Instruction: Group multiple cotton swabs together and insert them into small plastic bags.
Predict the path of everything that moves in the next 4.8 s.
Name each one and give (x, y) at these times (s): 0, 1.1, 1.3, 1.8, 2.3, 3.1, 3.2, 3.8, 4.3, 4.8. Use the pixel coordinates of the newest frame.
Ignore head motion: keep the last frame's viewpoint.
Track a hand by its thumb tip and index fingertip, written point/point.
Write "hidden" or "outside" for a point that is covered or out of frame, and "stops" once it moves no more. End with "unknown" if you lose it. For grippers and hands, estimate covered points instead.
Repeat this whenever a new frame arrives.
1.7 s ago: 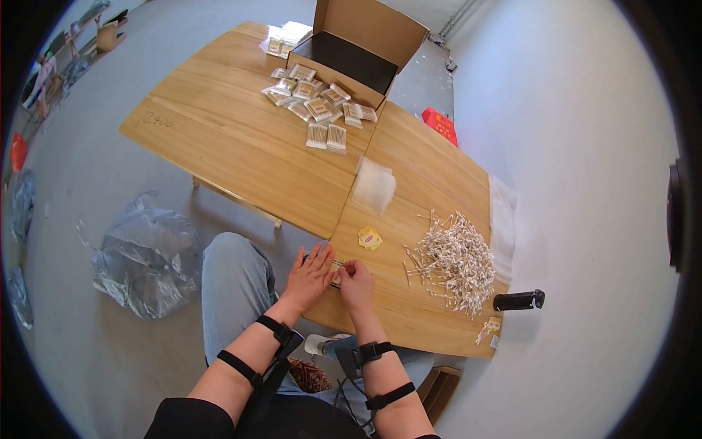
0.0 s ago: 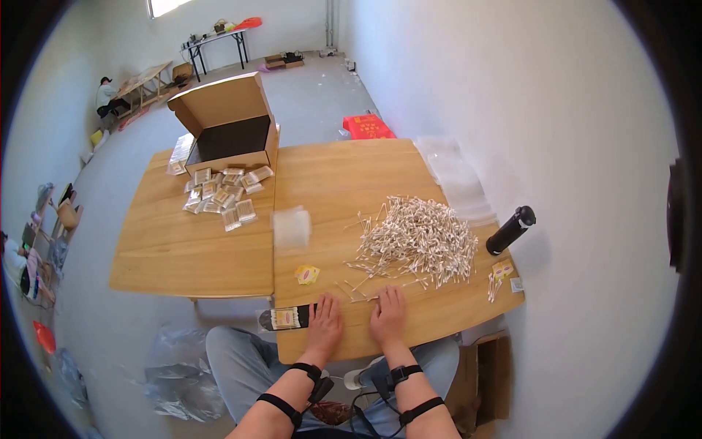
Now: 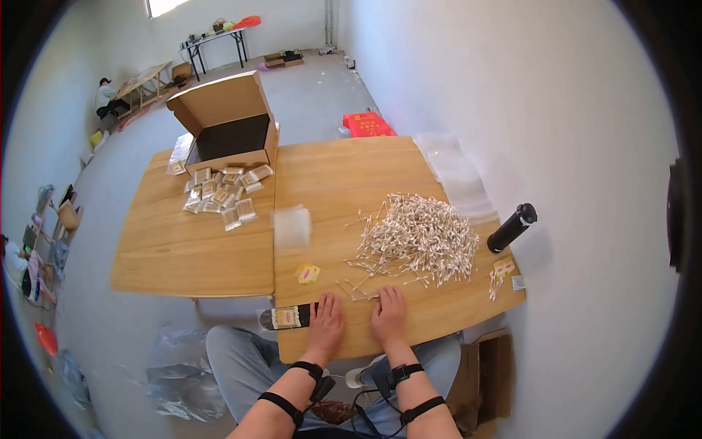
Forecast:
small bunch of cotton swabs: (361, 293) (357, 305) (353, 308) (352, 313) (356, 312) (357, 315) (357, 316) (357, 309) (359, 309) (353, 306)
right hand: (380, 303)/(382, 289) (365, 307)/(370, 308) (356, 300)/(366, 294) (356, 294)/(364, 289) (361, 296)/(363, 289) (376, 286)/(380, 281) (371, 290)/(375, 286) (367, 305)/(370, 303) (375, 300)/(375, 296) (364, 297)/(359, 294)

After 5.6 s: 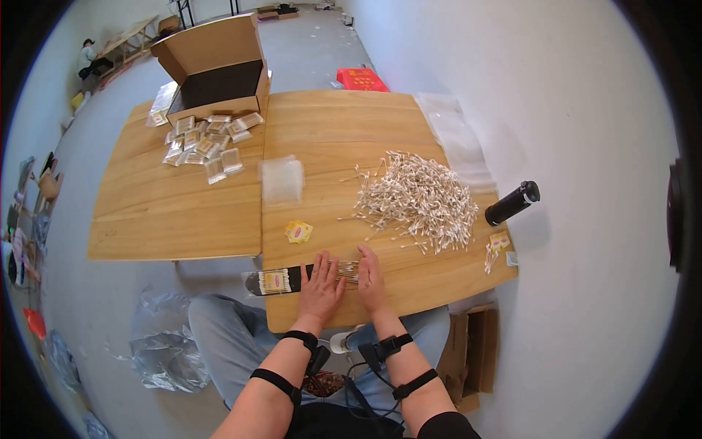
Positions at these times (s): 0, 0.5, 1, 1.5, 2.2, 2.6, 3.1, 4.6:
right hand: (362, 261)/(361, 248) (353, 256)/(347, 244) (347, 281)/(349, 259) (358, 278)/(354, 266) (361, 279)/(355, 276) (361, 280)/(355, 275) (361, 280)/(355, 272) (366, 254)/(368, 240)

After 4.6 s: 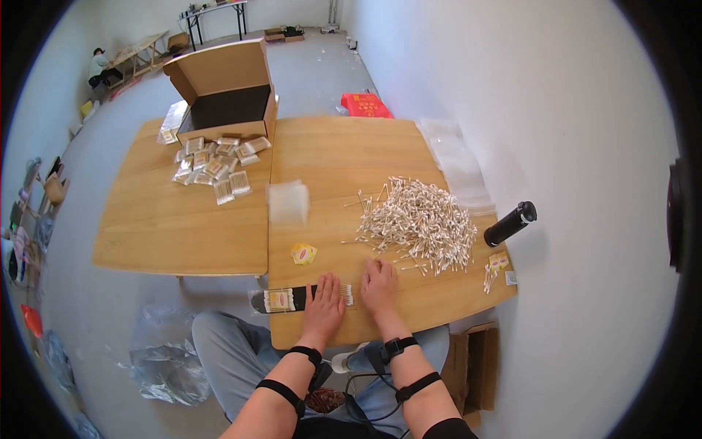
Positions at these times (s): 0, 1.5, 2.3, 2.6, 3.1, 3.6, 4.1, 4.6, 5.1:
flat black guide card: (299, 297) (299, 297) (299, 297) (299, 297) (299, 297) (302, 298) (291, 299) (274, 297) (274, 297)
small bunch of cotton swabs: (346, 294) (347, 293) (348, 290) (347, 288) (346, 289) (332, 291) (307, 296) (301, 298) (309, 298)
left hand: (343, 300)/(335, 279) (347, 301)/(339, 280) (348, 298)/(339, 279) (350, 300)/(338, 280) (349, 300)/(338, 279) (268, 287)/(261, 283) (272, 288)/(270, 283) (276, 288)/(273, 281) (261, 283)/(274, 291)
right hand: (367, 276)/(368, 262) (354, 289)/(353, 275) (349, 302)/(353, 279) (347, 302)/(351, 279) (344, 301)/(350, 277) (338, 301)/(343, 277) (313, 306)/(313, 282) (305, 307)/(305, 283) (314, 312)/(321, 281)

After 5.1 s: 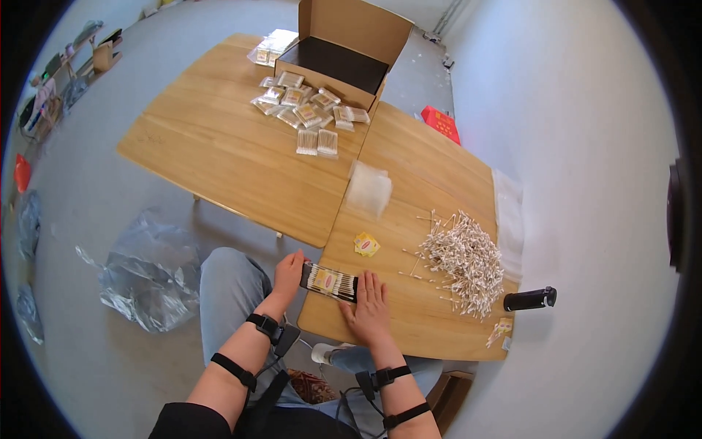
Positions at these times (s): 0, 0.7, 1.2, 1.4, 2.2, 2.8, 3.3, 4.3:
left hand: (301, 250)/(307, 262) (310, 254)/(310, 270) (314, 254)/(307, 270) (314, 255)/(305, 270) (316, 264)/(304, 253) (331, 279)/(309, 251) (332, 279)/(311, 250) (325, 279)/(312, 251)
right hand: (343, 301)/(364, 275) (345, 299)/(359, 274) (328, 298)/(350, 273) (330, 302)/(353, 275) (339, 300)/(346, 297) (336, 299)/(343, 299) (338, 298)/(343, 300) (329, 298)/(350, 272)

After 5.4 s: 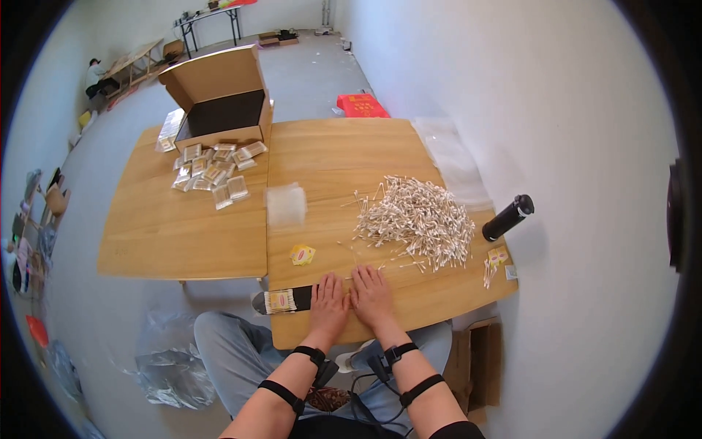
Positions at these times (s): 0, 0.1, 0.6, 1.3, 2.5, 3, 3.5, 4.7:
small bunch of cotton swabs: (350, 279) (349, 289) (362, 295) (352, 298) (362, 299) stops
right hand: (353, 289)/(356, 270) (354, 300)/(353, 282) (382, 283)/(379, 266) (354, 284)/(357, 280) (377, 296)/(376, 292) (421, 271)/(418, 262) (394, 273)/(395, 272) (378, 273)/(374, 265)

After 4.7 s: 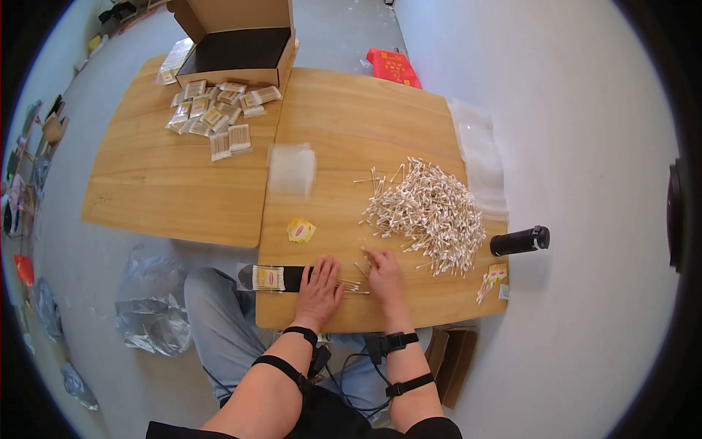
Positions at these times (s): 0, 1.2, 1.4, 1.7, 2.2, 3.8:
small bunch of cotton swabs: (351, 286) (351, 278) (349, 277) (353, 283) (346, 280) (337, 274)
right hand: (375, 260)/(373, 251) (362, 267)/(365, 266) (361, 265)/(363, 265) (366, 280)/(366, 270) (344, 292)/(360, 269) (341, 286)/(347, 263)

